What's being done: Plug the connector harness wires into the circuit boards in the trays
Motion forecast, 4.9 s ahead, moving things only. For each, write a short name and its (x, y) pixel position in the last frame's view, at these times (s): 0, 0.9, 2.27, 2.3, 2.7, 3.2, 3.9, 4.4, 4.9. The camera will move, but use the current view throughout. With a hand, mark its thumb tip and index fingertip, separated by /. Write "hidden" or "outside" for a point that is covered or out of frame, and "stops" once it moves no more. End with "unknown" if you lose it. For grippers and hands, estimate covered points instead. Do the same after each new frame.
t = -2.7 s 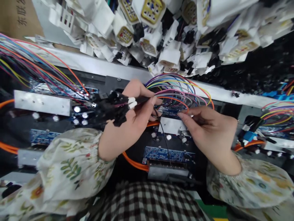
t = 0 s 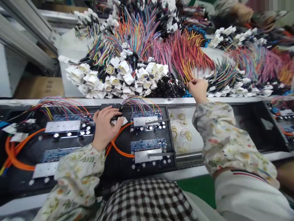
wire harness with black connectors: (119, 112) (133, 124) hidden hidden hidden hidden hidden hidden hidden
wire harness with blue connector: (191, 83) (193, 148) (147, 129) (147, 129) (141, 118) (129, 113) (127, 113) (128, 116) (128, 116)
left hand: (122, 117)/(122, 116) (198, 157)/(204, 152) (153, 131)/(150, 130) (154, 131)/(151, 130) (151, 120)/(147, 120) (138, 111)/(133, 110) (137, 111)/(132, 111) (137, 115)/(132, 115) (137, 115)/(134, 114)
right hand: (186, 80)/(185, 83) (195, 144)/(203, 138) (195, 159)/(193, 160) (194, 156)/(191, 155) (172, 129)/(173, 131) (172, 113)/(174, 113) (178, 117)/(177, 117) (170, 116)/(170, 116) (168, 117)/(171, 118)

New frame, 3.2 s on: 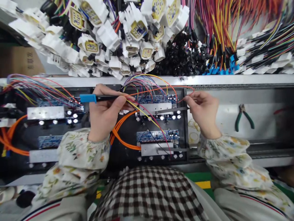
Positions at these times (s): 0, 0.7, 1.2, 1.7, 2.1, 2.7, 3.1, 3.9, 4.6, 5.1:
wire harness with blue connector: (119, 98) (114, 99) (118, 103) (119, 103) (119, 103) (123, 104) (119, 104) (123, 99) (119, 106) (119, 109)
left hand: (126, 98)/(118, 96) (125, 97)/(117, 98) (126, 103)/(119, 104) (126, 104)/(122, 103) (124, 105)/(121, 104) (122, 107)/(120, 107) (121, 105)/(122, 104) (117, 112)/(124, 104) (119, 119)/(120, 113) (120, 119)/(122, 114)
right hand: (184, 98)/(186, 98) (192, 105)/(190, 105) (179, 102)/(180, 103) (177, 104)/(180, 105) (155, 107)/(153, 107) (142, 99)/(142, 101) (141, 102)/(143, 101) (183, 100)/(183, 100) (181, 101)/(183, 99) (177, 102)/(177, 103)

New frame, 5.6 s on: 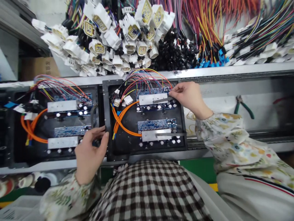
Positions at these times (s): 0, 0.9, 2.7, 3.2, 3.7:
black tray with two circuit boards: (55, 124) (58, 131) hidden hidden hidden
left hand: (106, 135)/(101, 130) (116, 172)/(118, 164) (41, 148)/(31, 146) (40, 150)/(29, 150) unknown
right hand: (168, 92)/(171, 94) (95, 163)/(98, 163) unknown

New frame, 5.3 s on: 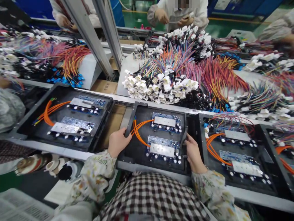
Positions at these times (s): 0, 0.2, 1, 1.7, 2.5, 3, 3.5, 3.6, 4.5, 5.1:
black tray with two circuit boards: (157, 136) (161, 136) (168, 140) stops
wire harness with white and yellow connector: hidden hidden (146, 80) (161, 140) (148, 100) (148, 103) stops
left hand: (129, 133)/(128, 131) (133, 133)/(131, 132) (152, 78)/(148, 77) (176, 150)/(177, 143) (155, 109)/(153, 108) (158, 105)/(155, 107) stops

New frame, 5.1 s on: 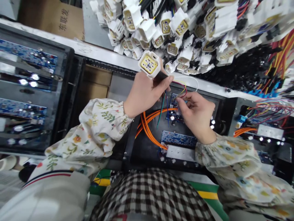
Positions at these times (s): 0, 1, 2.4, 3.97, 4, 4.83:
wire harness with white and yellow connector: (156, 71) (164, 67) (170, 65) (175, 69) (176, 69) (176, 73)
left hand: (176, 77)/(167, 80) (177, 78)/(169, 83) (176, 78)/(171, 85) (172, 85)/(169, 87) (172, 85)/(169, 87) (168, 85)/(168, 77)
right hand: (177, 99)/(178, 100) (178, 98)/(181, 99) (173, 99)/(172, 99) (180, 95)/(181, 96) (179, 95)/(180, 95) (180, 95)/(183, 92)

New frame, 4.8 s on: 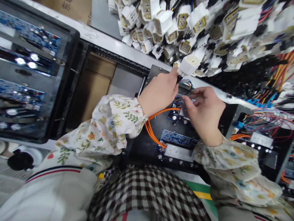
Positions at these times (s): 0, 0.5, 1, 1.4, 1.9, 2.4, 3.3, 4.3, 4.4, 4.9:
wire harness with white and yellow connector: (185, 71) (173, 78) (161, 92) (161, 92) hidden hidden hidden hidden hidden hidden
multicolored wire harness with white connectors: hidden hidden hidden hidden (199, 99) (188, 90) (168, 86) (164, 86) (164, 86) (171, 69)
left hand: (175, 82)/(176, 74) (179, 88)/(172, 92) unknown
right hand: (185, 95)/(189, 92) (184, 87)/(179, 86) (214, 127)/(205, 122) unknown

